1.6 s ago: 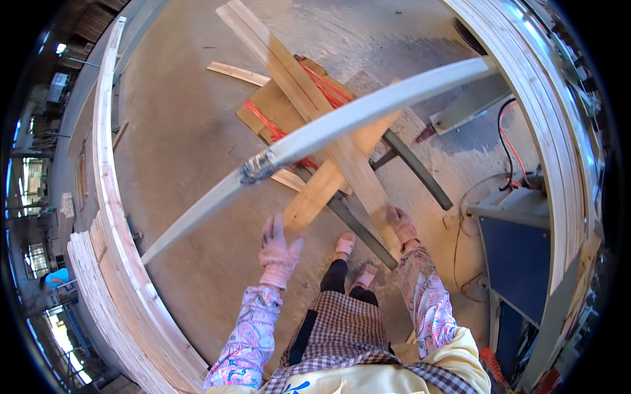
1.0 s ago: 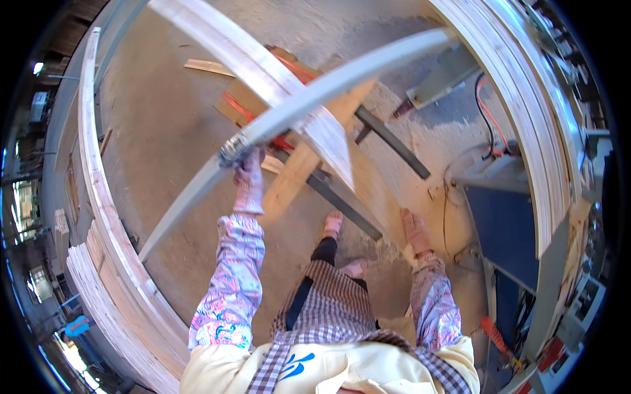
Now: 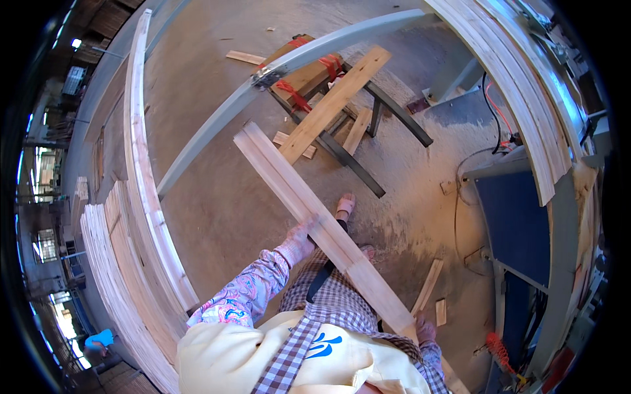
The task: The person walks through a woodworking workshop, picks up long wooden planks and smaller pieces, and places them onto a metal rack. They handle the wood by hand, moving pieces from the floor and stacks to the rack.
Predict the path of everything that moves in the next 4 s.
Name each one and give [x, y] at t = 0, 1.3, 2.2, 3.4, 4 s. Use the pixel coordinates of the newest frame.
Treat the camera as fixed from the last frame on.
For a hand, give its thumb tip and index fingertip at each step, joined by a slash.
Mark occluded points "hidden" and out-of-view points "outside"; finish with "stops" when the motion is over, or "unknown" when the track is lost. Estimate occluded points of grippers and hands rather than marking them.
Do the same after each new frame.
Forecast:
long knotty wooden plank: [340, 246] [180, 256] [243, 287] [184, 277] hidden
left hand: [314, 214]/[318, 214] [129, 254]/[137, 242] [153, 263]/[165, 248] [193, 342]/[200, 329] [198, 364]/[202, 357]
right hand: [417, 322]/[421, 311] [292, 321]/[308, 314] [223, 296]/[242, 283] [256, 356]/[257, 318] [168, 350]/[149, 334]

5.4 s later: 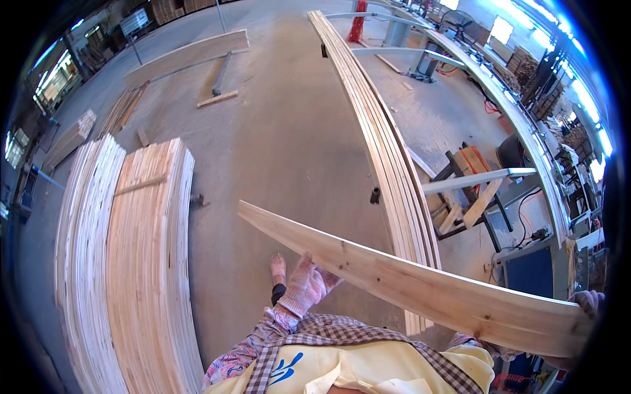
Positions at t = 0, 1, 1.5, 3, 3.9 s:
long knotty wooden plank: [414, 286] [363, 103] [358, 71] [345, 63] [335, 33]
left hand: [309, 252]/[325, 249] [333, 68]/[336, 71] [341, 48]/[341, 53] [332, 38]/[330, 42] [270, 44]/[272, 47]

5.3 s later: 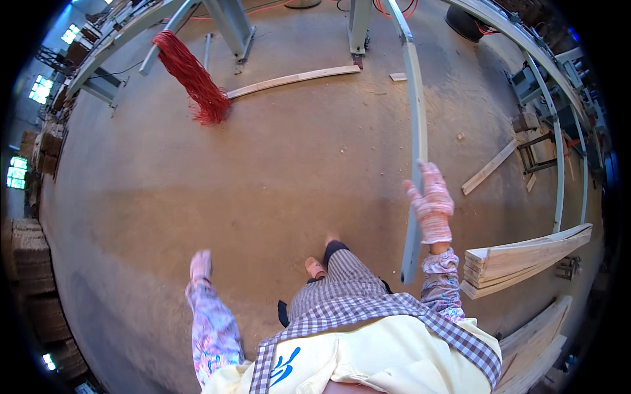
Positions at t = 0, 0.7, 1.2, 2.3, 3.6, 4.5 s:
longer finger-jointed board piece: [317, 74] [317, 74] [317, 74] [297, 68] [315, 51] [309, 136]
shorter finger-jointed board piece: [251, 89] [251, 89] [251, 89] [244, 85] [272, 60] [303, 107]
left hand: [209, 262]/[210, 259] [248, 156]/[239, 156] [268, 94]/[263, 94] [261, 78]/[266, 88] [279, 74]/[287, 81] [313, 109]/[296, 109]
right hand: [406, 185]/[421, 161] [391, 29]/[407, 17] [318, 83]/[321, 73] [290, 70]/[292, 74] [323, 28]/[336, 32] [314, 168]/[313, 192]

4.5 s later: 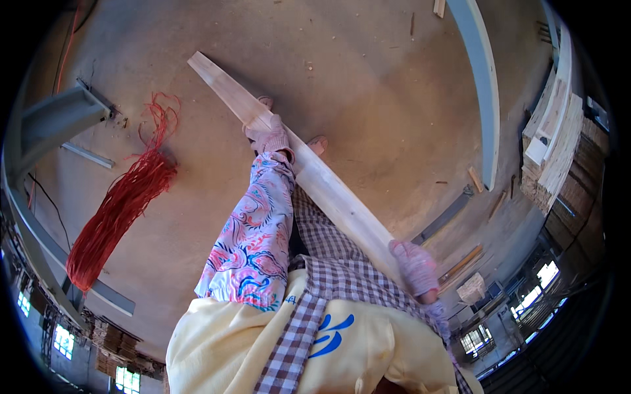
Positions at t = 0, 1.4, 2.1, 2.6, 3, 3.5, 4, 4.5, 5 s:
longer finger-jointed board piece: [365, 229] [372, 199] [426, 214] [473, 315] [483, 308] [513, 248] [537, 217] [575, 207] [593, 173]
shorter finger-jointed board piece: [237, 98] [259, 70] [339, 128] [434, 231] [456, 246] [491, 221] [525, 183] [533, 145] [540, 108]
left hand: [274, 117]/[249, 127] [273, 66]/[274, 82] [371, 162]/[370, 159] [458, 280]/[456, 268] [486, 266]/[478, 265] [509, 247]/[509, 243] [542, 203]/[538, 202] [554, 160]/[552, 159] [560, 118]/[558, 118]
right hand: [392, 247]/[398, 252] [422, 254]/[426, 263] [410, 275]/[397, 271] [445, 314]/[443, 304] [489, 294]/[491, 293] [519, 255]/[524, 255] [542, 215]/[543, 211] [566, 206]/[564, 201] [590, 183]/[587, 171]

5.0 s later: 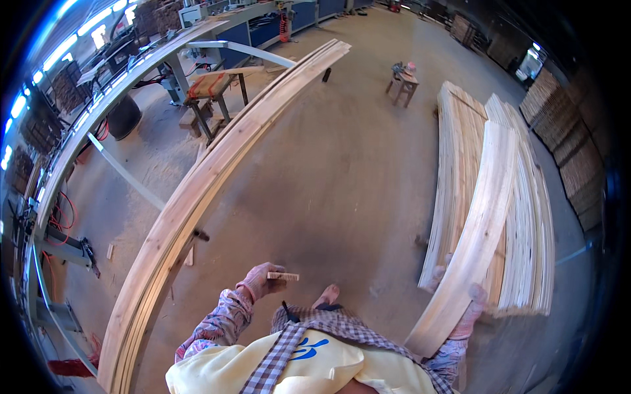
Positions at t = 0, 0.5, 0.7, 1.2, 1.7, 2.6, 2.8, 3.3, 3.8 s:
longer finger-jointed board piece: [475, 236] [415, 92] [428, 58] [409, 35] [364, 18] [308, 24] [307, 36] [286, 37] [267, 46]
shorter finger-jointed board piece: [281, 276] [317, 190] [327, 166] [345, 113] [340, 107] [368, 101] [364, 87] [345, 89] [323, 77]
left hand: [280, 267]/[284, 268] [313, 187]/[315, 189] [327, 171]/[325, 168] [342, 112]/[343, 115] [353, 103]/[345, 107] [368, 99]/[368, 104] [364, 86]/[362, 90] [348, 84]/[347, 85] [321, 72]/[323, 75]
right hand: [480, 281]/[458, 256] [432, 92]/[411, 86] [435, 70]/[417, 63] [416, 48]/[404, 46] [378, 28]/[377, 30] [331, 24]/[323, 28] [325, 31]/[319, 35] [303, 34]/[302, 38] [272, 40]/[272, 43]

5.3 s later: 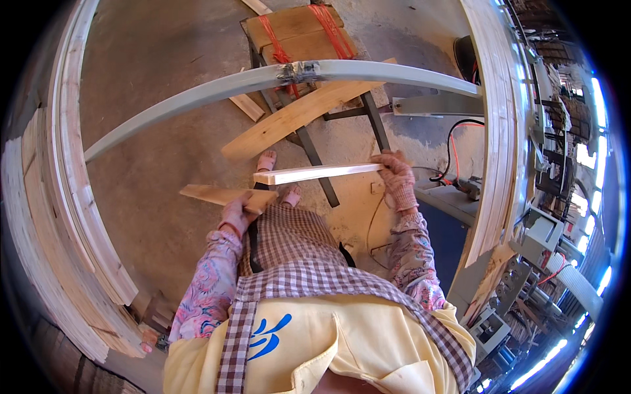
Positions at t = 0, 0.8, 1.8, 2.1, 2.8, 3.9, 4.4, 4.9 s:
longer finger-jointed board piece: [320, 173] [345, 140] [318, 96] [307, 83] [291, 89] stops
shorter finger-jointed board piece: [229, 197] [211, 159] [205, 184] [207, 188] [217, 216] [248, 175] [278, 200] [263, 54]
wide yellowish wooden board: [306, 108] [306, 91] [297, 85] [288, 79] [268, 90] stops
left hand: [246, 198]/[251, 192] [216, 161]/[213, 150] [210, 194]/[214, 184] [210, 200]/[212, 189] [220, 233]/[225, 222] [192, 226]/[172, 203] [72, 208]/[58, 201] [92, 161]/[85, 150]
right hand: [378, 169]/[373, 161] [373, 126]/[369, 126] [336, 99]/[330, 86] [341, 81]/[341, 60] [310, 129]/[304, 131] [280, 211]/[289, 211] [446, 273]/[456, 263] unknown

